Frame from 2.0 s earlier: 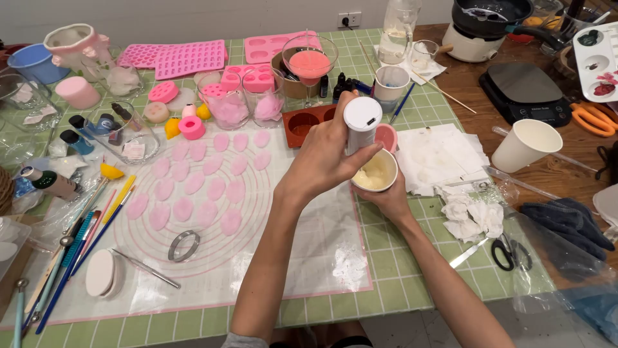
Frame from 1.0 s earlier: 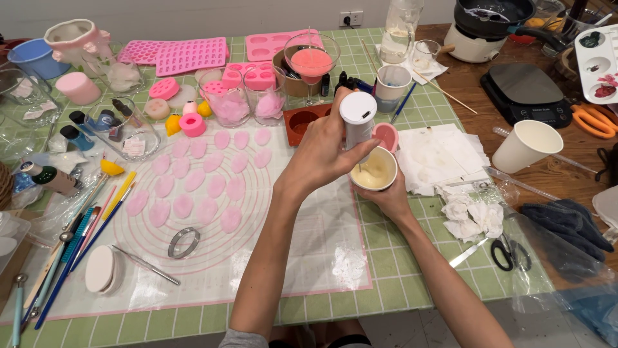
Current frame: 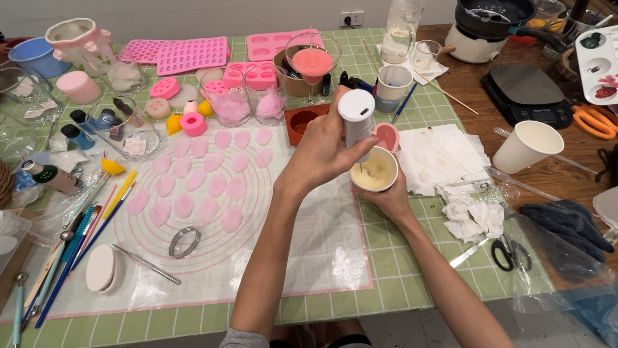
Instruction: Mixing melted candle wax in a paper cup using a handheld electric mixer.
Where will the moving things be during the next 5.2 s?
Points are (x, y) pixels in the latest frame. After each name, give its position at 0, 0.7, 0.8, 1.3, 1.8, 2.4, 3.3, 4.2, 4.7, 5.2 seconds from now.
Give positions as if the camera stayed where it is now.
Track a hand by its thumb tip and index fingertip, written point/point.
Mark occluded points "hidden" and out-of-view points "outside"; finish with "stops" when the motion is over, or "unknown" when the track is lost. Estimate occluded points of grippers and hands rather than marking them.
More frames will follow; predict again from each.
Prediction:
white handheld electric mixer: (356, 122) (350, 118) (353, 120) (361, 123) (364, 124) (365, 125) (368, 128) (370, 129) (367, 130) (372, 141)
left hand: (378, 141)/(355, 93) (371, 136)/(344, 83) (374, 138)/(352, 89) (381, 143)/(359, 92) (383, 141)/(363, 95) (385, 141)/(364, 96) (385, 146)/(367, 94) (387, 147)/(366, 89) (384, 148)/(366, 93) (393, 154)/(374, 114)

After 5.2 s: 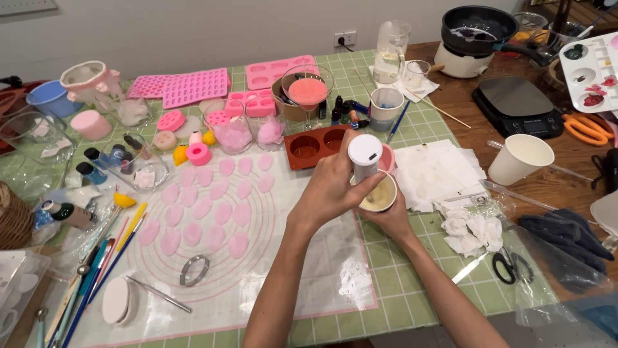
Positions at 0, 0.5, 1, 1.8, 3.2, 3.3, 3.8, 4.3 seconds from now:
left hand: (385, 176)/(365, 138) (382, 176)/(355, 123) (383, 175)/(362, 134) stops

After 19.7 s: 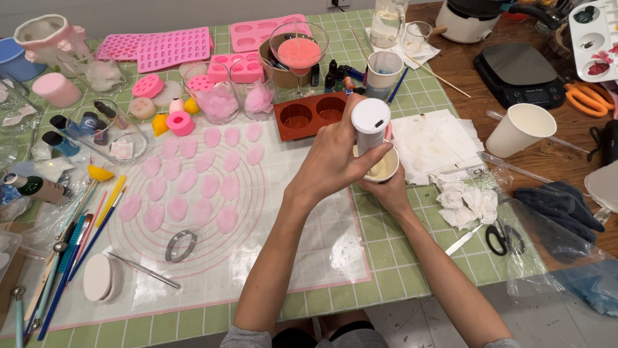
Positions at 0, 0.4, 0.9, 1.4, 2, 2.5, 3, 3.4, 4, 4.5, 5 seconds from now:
left hand: (391, 146)/(370, 102) (393, 147)/(374, 105) (391, 144)/(371, 99) (391, 141)/(370, 100) (388, 139)/(363, 93) (382, 140)/(359, 93) (382, 139)/(358, 96) (385, 142)/(357, 87) (394, 141)/(372, 98) (393, 139)/(370, 94) (392, 139)/(370, 90)

